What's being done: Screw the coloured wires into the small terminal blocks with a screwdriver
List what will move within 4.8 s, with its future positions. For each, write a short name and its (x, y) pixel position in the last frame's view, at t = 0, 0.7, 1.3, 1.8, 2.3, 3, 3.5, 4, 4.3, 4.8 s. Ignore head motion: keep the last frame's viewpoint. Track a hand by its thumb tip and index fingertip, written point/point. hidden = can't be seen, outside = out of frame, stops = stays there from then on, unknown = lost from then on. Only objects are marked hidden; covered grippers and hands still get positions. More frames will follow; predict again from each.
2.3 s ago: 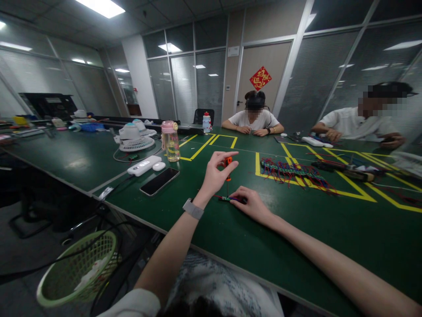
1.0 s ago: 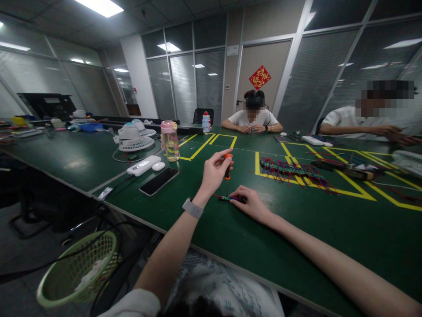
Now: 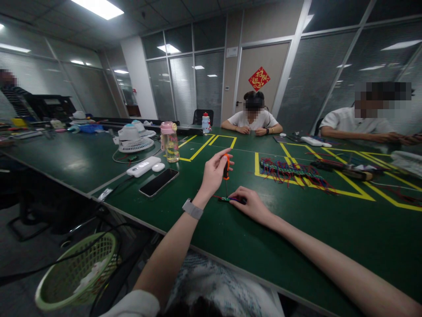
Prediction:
left hand: (229, 157)/(233, 150) (233, 159)/(235, 151) stops

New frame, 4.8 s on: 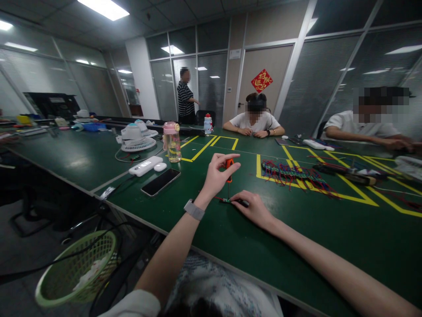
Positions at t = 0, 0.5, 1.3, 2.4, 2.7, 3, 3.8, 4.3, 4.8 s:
orange and black screwdriver: (229, 174) (229, 174) (205, 157) (217, 196) (217, 199) (212, 190) (206, 182) stops
small green terminal block with coloured wires: (226, 200) (226, 201) (225, 201) (228, 200) (231, 202) (234, 192) (239, 207) (350, 224) (360, 222)
left hand: (237, 163)/(238, 155) (232, 159)/(236, 152) (217, 148)/(220, 144) (223, 204)/(225, 202) (226, 205)/(228, 203) (226, 197)/(228, 191) (220, 179)/(220, 180) stops
right hand: (234, 202)/(231, 202) (234, 202)/(231, 202) (234, 202)/(228, 202) (232, 206)/(231, 210) (235, 203)/(233, 206) (236, 194)/(237, 196) (244, 211)/(243, 212) (357, 234)/(355, 231) (372, 226)/(372, 226)

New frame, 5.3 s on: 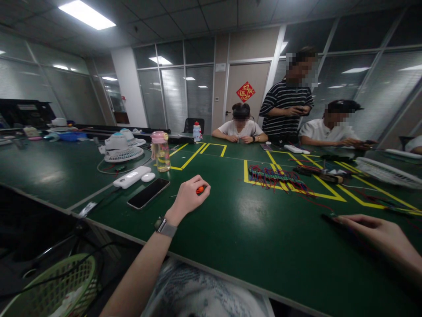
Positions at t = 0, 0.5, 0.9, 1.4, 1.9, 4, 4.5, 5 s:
small green terminal block with coloured wires: (333, 217) (329, 218) (330, 218) (346, 204) (362, 191) (307, 186) (308, 185) hidden

